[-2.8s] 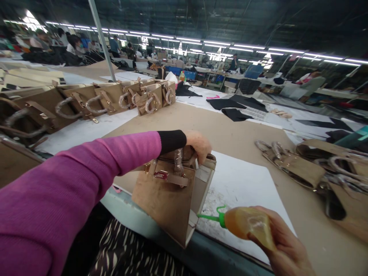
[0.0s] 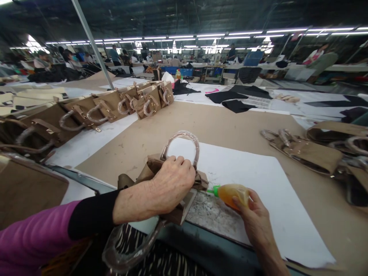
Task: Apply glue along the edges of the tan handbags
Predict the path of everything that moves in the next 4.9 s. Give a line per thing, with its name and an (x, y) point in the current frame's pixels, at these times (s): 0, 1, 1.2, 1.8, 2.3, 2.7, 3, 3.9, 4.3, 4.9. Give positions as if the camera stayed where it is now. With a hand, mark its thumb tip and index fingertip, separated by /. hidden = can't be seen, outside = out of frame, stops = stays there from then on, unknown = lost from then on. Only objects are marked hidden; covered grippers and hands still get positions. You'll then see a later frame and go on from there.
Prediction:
glue squeeze bottle with green nozzle: (232, 195) (230, 200) (230, 202) (229, 213) (229, 217) (229, 230) (231, 225) (232, 233) (230, 220) (229, 207)
right hand: (235, 196)/(238, 189) (234, 198)/(233, 194) (232, 199)/(231, 194) (233, 211)/(229, 202) (234, 215)/(230, 206) (233, 226)/(228, 213) (235, 219)/(229, 211) (236, 232)/(230, 217) (233, 216)/(233, 210) (231, 207)/(236, 201)

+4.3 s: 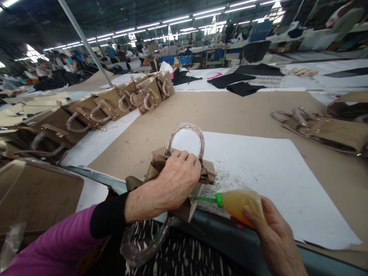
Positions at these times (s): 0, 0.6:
glue squeeze bottle with green nozzle: (241, 206) (241, 194)
right hand: (245, 203)/(244, 196) (242, 194)/(247, 188)

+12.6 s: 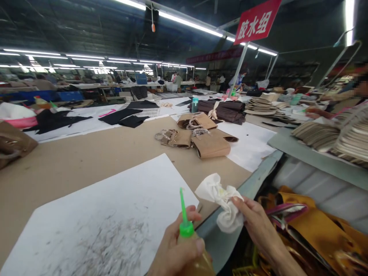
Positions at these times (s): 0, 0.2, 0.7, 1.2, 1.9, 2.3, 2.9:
glue squeeze bottle with green nozzle: (193, 257) (175, 273) outside outside outside outside outside
white wiping cloth: (221, 201) (198, 220) (174, 243) (168, 233) (159, 219) (138, 233) (143, 219)
left hand: (202, 244)/(198, 218) (183, 245)/(189, 222) (130, 266)/(151, 243) (117, 258)/(133, 245) outside outside outside
right hand: (232, 195)/(223, 199) (208, 213)/(200, 217) (187, 210)/(186, 210) (190, 204)/(191, 215) (168, 228)/(168, 210) outside (141, 262)/(140, 233)

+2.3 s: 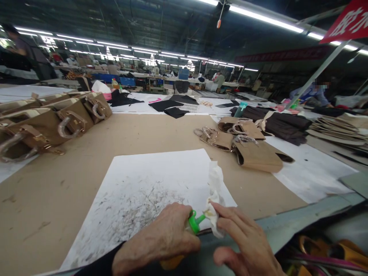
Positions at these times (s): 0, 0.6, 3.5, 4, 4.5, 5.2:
glue squeeze bottle with green nozzle: (175, 250) (177, 247) hidden hidden (166, 223) (170, 242)
white wiping cloth: (214, 199) (216, 192) hidden hidden (219, 218) (200, 226)
right hand: (215, 251)/(216, 230) (218, 220)/(213, 200) unknown

